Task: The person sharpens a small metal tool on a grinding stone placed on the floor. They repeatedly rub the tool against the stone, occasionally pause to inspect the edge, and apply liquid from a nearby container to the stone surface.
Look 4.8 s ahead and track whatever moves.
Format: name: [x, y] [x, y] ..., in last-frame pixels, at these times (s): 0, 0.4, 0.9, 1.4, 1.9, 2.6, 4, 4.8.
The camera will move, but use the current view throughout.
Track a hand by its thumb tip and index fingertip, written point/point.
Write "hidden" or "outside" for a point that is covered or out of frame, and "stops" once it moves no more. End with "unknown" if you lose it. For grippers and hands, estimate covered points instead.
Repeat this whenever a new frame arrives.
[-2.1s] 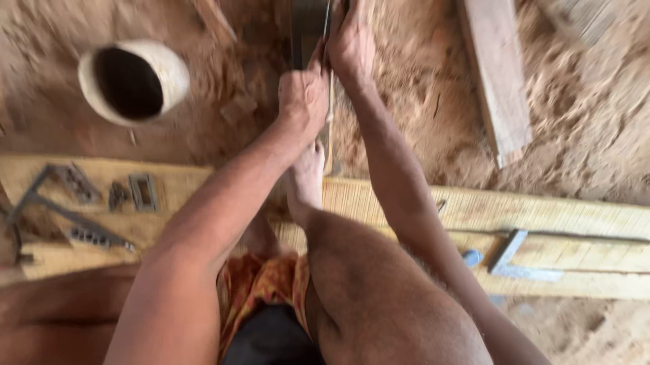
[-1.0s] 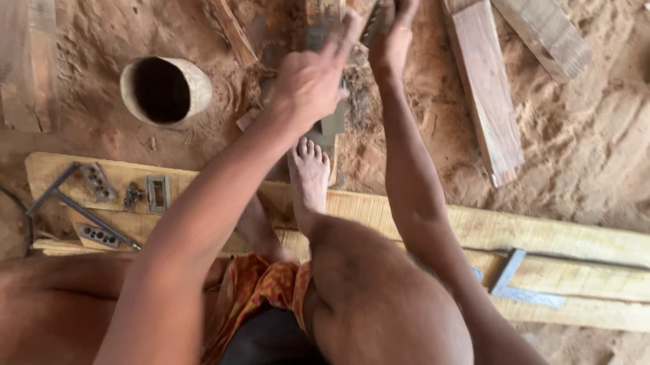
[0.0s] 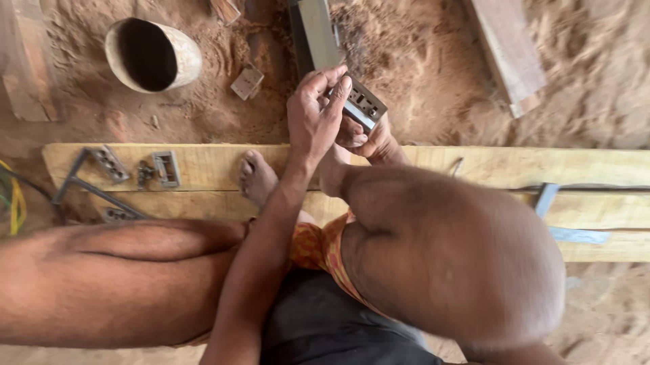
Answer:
metal planer blade in sharpening holder: [360, 103] [347, 110] [346, 112] [350, 114] [352, 117] [340, 118] [315, 106] [307, 109]
left hand: [345, 79]/[342, 69] [348, 95]/[330, 85] [372, 121]/[331, 82] [367, 105]/[341, 85] [354, 94]/[345, 89] [329, 82]/[331, 77] [285, 58]/[302, 34] [274, 56]/[289, 32]
right hand: [368, 97]/[338, 105] [349, 93]/[329, 111] [370, 126]/[350, 128] [449, 203]/[427, 191] [467, 229]/[444, 214] [460, 233]/[438, 217] [316, 83]/[305, 76] [306, 90]/[299, 89]

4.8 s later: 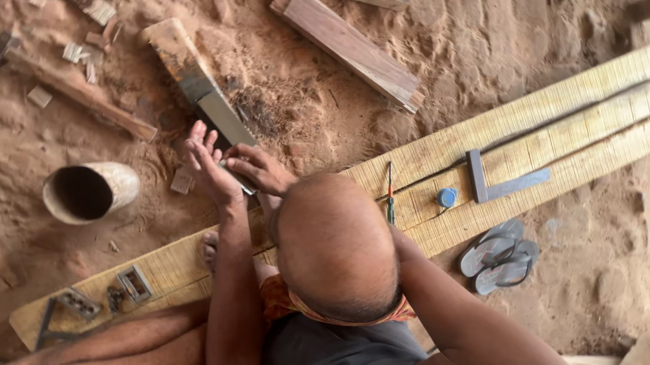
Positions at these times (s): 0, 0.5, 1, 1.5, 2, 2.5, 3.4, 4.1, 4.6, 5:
metal planer blade in sharpening holder: [238, 176] [237, 181] [230, 180] [244, 176] [260, 172] [253, 179] [255, 194] [288, 157] [297, 152] [305, 151]
left hand: [189, 147]/[199, 126] [191, 148]/[199, 127] [183, 151]/[195, 128] [171, 143]/[184, 118] [148, 110]/[140, 98] unknown
right hand: [228, 162]/[224, 164] [224, 169]/[219, 164] [226, 175]/[219, 158] [225, 168]/[220, 162] [396, 216]/[373, 200] [254, 166]/[243, 160] [251, 186]/[243, 179] [289, 147]/[288, 137] [299, 143]/[301, 132] [308, 141]/[309, 130]

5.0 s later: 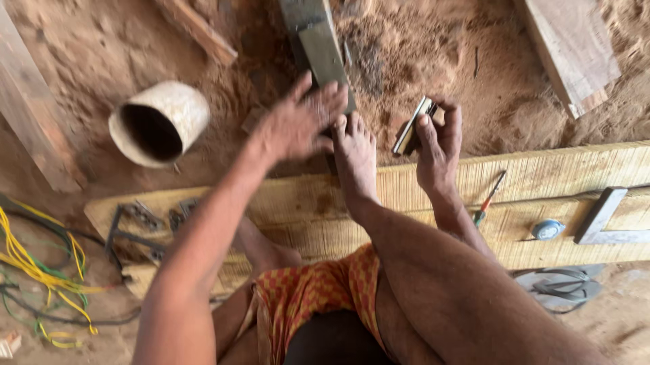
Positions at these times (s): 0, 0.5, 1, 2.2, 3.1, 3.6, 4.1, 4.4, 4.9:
metal planer blade in sharpening holder: [414, 126] [411, 128] [413, 124] [403, 115] [334, 144] [334, 129] [334, 127] stops
off-white cylindrical water container: [158, 124] [158, 124] [158, 124] [164, 110] [170, 147] [167, 145] [195, 145] [195, 141] [198, 132]
left hand: [335, 146]/[349, 97] [334, 124]/[351, 78] [354, 85]/[308, 23] [125, 115]/[109, 108] [160, 166]/[150, 163] [164, 170]/[153, 165] [193, 166]/[188, 164] [180, 161]/[182, 162] [182, 152]/[174, 147]
right hand: [424, 116]/[431, 98] [423, 118]/[427, 103] [425, 116]/[430, 100] [418, 102]/[420, 87] [337, 134]/[335, 118] [335, 121]/[334, 106] stops

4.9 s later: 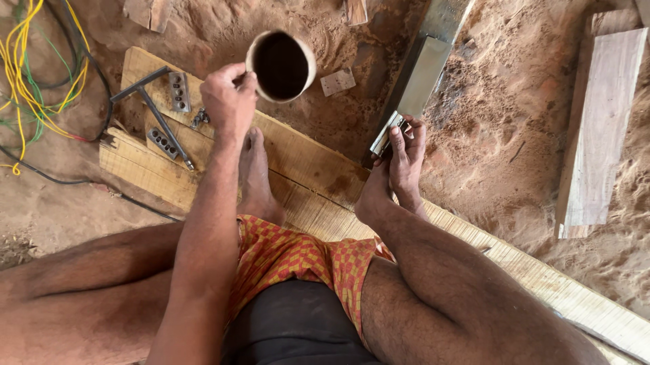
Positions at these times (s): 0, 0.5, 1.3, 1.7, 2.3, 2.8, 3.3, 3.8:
metal planer blade in sharpening holder: [389, 135] [389, 135] [389, 137] [387, 137] [387, 135] [383, 136] [377, 133] [409, 146]
off-white cylindrical water container: [281, 67] [289, 66] [295, 64] stops
left hand: [250, 74]/[246, 65] [260, 73]/[253, 70] [317, 80]/[325, 76] [342, 92]/[352, 64] [271, 6]/outside [301, 82]/[302, 81] [301, 90]/[297, 91] [402, 64]/[408, 69]
right hand: [395, 129]/[400, 121] [397, 125]/[401, 121] [398, 132]/[403, 123] [396, 133]/[400, 125] [397, 130]/[401, 121] [392, 130]/[400, 118] [386, 129]/[392, 120] [418, 143]/[429, 133]

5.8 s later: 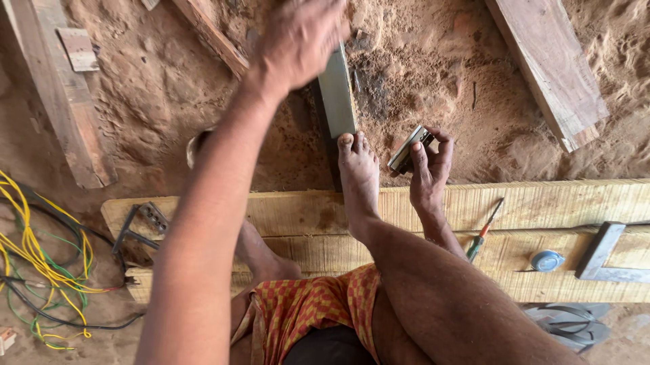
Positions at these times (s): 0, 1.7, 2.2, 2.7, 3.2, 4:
metal planer blade in sharpening holder: [408, 149] [409, 148] [416, 150] [416, 150] [419, 150] [435, 148]
right hand: [418, 144]/[429, 131] [420, 142]/[431, 128] [427, 144]/[437, 130] [427, 145]/[437, 131] [430, 144]/[439, 130] [445, 143]/[456, 129]

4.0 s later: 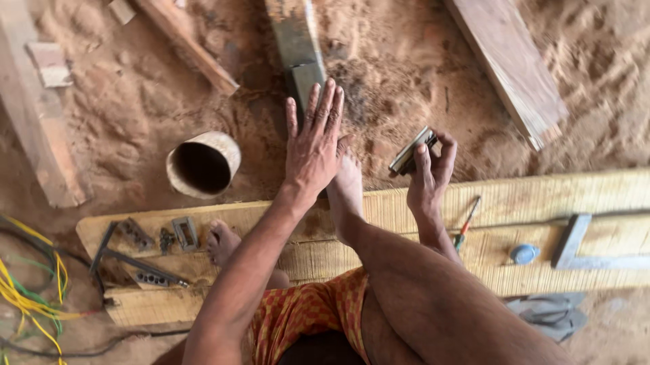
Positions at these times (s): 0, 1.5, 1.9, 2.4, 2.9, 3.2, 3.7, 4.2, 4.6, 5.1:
metal planer blade in sharpening holder: [412, 151] [486, 151] [468, 189] [457, 184] [459, 182] [431, 154] [384, 120] [373, 125] [369, 136] [364, 139]
left hand: [355, 134]/[337, 87] [364, 150]/[370, 130] [360, 168]/[369, 149] [345, 164]/[350, 147] [356, 162]/[359, 148] [404, 155]/[399, 133] [364, 124]/[361, 117] [365, 131]/[361, 119] [353, 136]/[353, 126] [347, 132]/[344, 132]
right hand: [422, 146]/[431, 132] [481, 158]/[499, 145] [468, 188]/[481, 185] [451, 186]/[457, 182] [459, 184]/[476, 174] [446, 164]/[452, 141] [398, 124]/[401, 111] [390, 133]/[387, 119] [382, 142]/[383, 129] [373, 148]/[379, 136]

